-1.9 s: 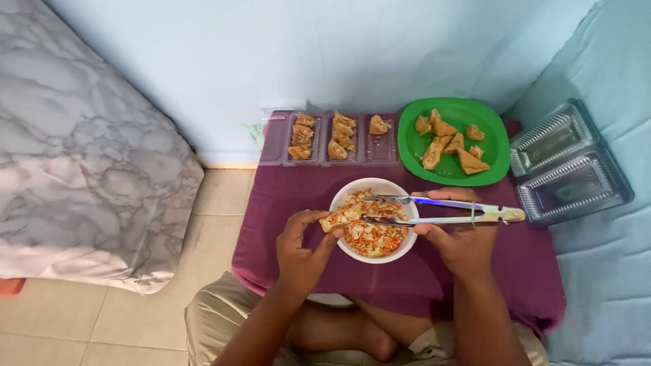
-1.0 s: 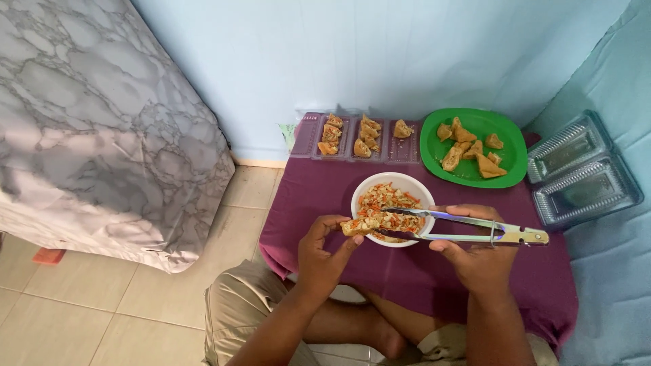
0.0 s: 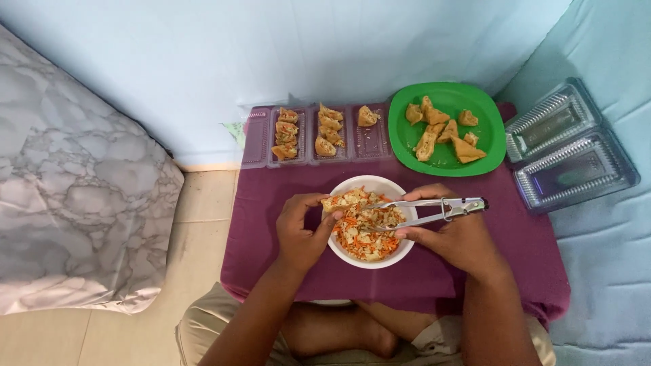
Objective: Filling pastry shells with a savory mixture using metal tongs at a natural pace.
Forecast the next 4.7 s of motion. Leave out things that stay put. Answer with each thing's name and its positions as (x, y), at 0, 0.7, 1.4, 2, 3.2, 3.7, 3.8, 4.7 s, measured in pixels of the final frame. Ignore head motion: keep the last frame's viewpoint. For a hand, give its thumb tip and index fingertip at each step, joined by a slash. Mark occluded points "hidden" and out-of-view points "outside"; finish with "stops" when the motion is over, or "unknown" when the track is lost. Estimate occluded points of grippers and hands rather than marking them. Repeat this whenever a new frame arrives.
metal tongs: (425, 210) (424, 207) (402, 174) (397, 189) (410, 187) (430, 167) stops
right hand: (397, 234)/(407, 202) (394, 232)/(405, 198) (397, 186)/(388, 160) (390, 216)/(379, 178) (392, 215)/(393, 190) (415, 186)/(417, 157) (416, 184)/(419, 156) (413, 185)/(416, 163)

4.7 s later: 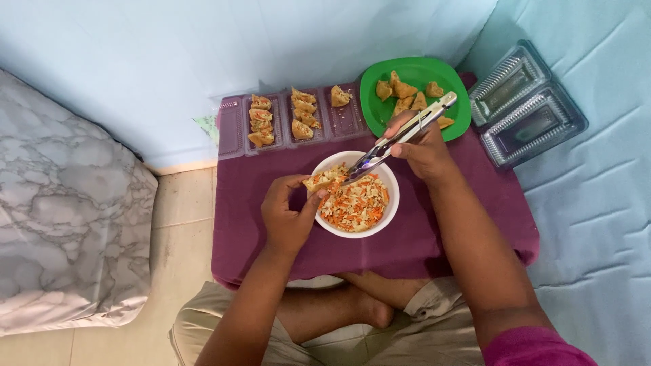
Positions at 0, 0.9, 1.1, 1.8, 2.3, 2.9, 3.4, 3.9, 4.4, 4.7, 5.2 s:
metal tongs: (400, 138) (395, 139) (399, 133) (384, 140) (401, 134) (392, 143) (398, 140) (390, 143) (396, 139) (396, 135) (390, 141)
right hand: (386, 153)/(387, 134) (387, 152)/(387, 123) (392, 139)/(392, 122) (371, 157)/(375, 135) (396, 141)/(393, 123) (383, 162)/(385, 138) (389, 153)/(392, 130) (375, 161)/(379, 139) (386, 149)/(387, 129) (389, 142)/(390, 123) (378, 157)/(378, 134)

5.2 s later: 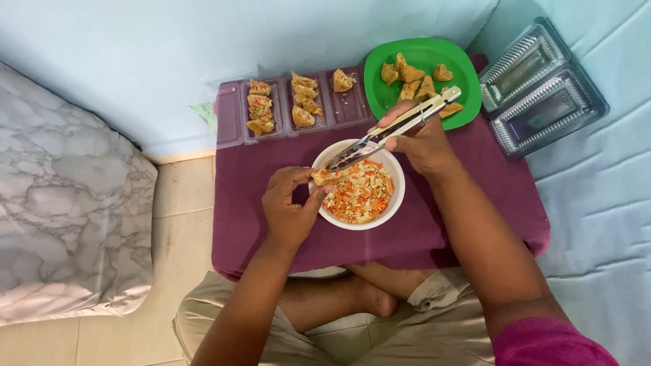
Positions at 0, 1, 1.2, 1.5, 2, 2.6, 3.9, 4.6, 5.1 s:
metal tongs: (394, 129) (392, 133) (392, 135) (394, 132) (391, 137) (392, 136) (413, 115) (388, 147) (390, 151)
right hand: (380, 146)/(381, 122) (374, 153)/(378, 130) (377, 154)/(380, 131) (382, 149)/(382, 125) (380, 156)/(380, 131) (380, 154)/(380, 129) (397, 113)/(403, 110) (389, 155)/(374, 138) (402, 152)/(378, 131)

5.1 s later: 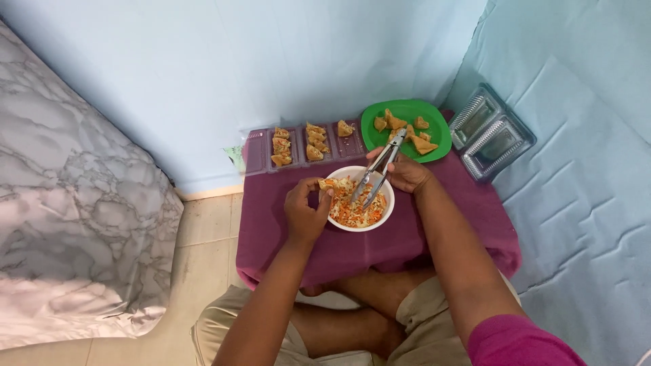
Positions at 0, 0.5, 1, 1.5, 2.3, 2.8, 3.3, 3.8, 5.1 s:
metal tongs: (379, 168) (376, 165) (378, 154) (387, 143) (392, 158) (380, 164) (404, 151) (390, 154) (384, 149)
fried pastry shell: (331, 185) (330, 184) (325, 169) (327, 162) (320, 168) (321, 170) (330, 179) stops
left hand: (330, 193)/(321, 184) (328, 192)/(318, 184) (323, 176)/(314, 167) (327, 168)/(321, 157) (317, 174)/(316, 165) (319, 173)/(319, 163) (327, 188)/(323, 174) (333, 192)/(329, 179) (333, 190)/(327, 179)
right hand: (388, 167)/(371, 155) (385, 164)/(366, 152) (387, 152)/(372, 144) (382, 137)/(377, 136) (374, 180)/(375, 150) (359, 182)/(361, 163) (384, 169)/(392, 148) (370, 170)/(381, 149) (372, 156)/(378, 148)

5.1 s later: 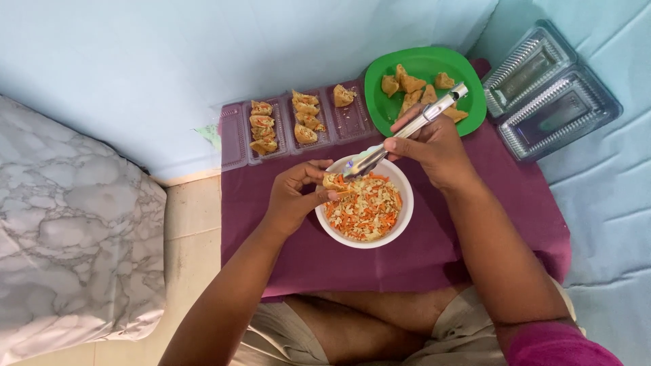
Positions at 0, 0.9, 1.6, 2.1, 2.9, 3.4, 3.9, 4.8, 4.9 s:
metal tongs: (406, 131) (432, 129) (429, 142) (428, 143) (423, 133) (417, 133) (412, 137) (430, 128) (438, 124)
left hand: (339, 197)/(330, 179) (333, 188)/(324, 175) (331, 182)/(323, 156) (350, 205)/(336, 157) (354, 202)/(337, 152) (355, 201)/(338, 153) (355, 200)/(340, 153) (351, 196)/(338, 174) (348, 193)/(337, 171)
right hand: (389, 143)/(396, 130) (417, 139)/(426, 118) (399, 166)/(415, 135) (394, 167)/(413, 142) (398, 142)/(417, 130) (391, 143)/(407, 132) (385, 151)/(398, 138) (412, 129)/(427, 125) (419, 125)/(433, 118)

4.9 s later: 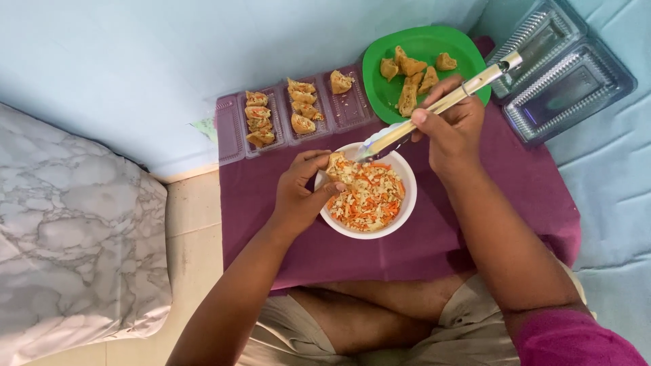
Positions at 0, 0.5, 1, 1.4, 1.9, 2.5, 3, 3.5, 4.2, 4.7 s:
metal tongs: (436, 109) (418, 116) (407, 123) (388, 130) (399, 125) (414, 119) (417, 117) (401, 121) (410, 119) (423, 113)
fried pastry shell: (340, 170) (333, 165) (326, 164) (327, 165) (327, 165) (327, 165) (333, 172) (336, 174) stops
left hand: (346, 185)/(334, 162) (335, 187)/(334, 163) (331, 187)/(331, 163) (330, 188)/(329, 162) (333, 187)/(329, 155) (332, 187)/(326, 150) (339, 197)/(333, 157) stops
right hand: (416, 111)/(431, 103) (386, 128)/(404, 112) (376, 141)/(390, 122) (370, 149)/(377, 131) (380, 143)/(383, 125) (399, 128)/(403, 112) (403, 122)/(411, 110) (382, 131)/(390, 120) (392, 124)/(401, 114) (406, 113)/(414, 106)

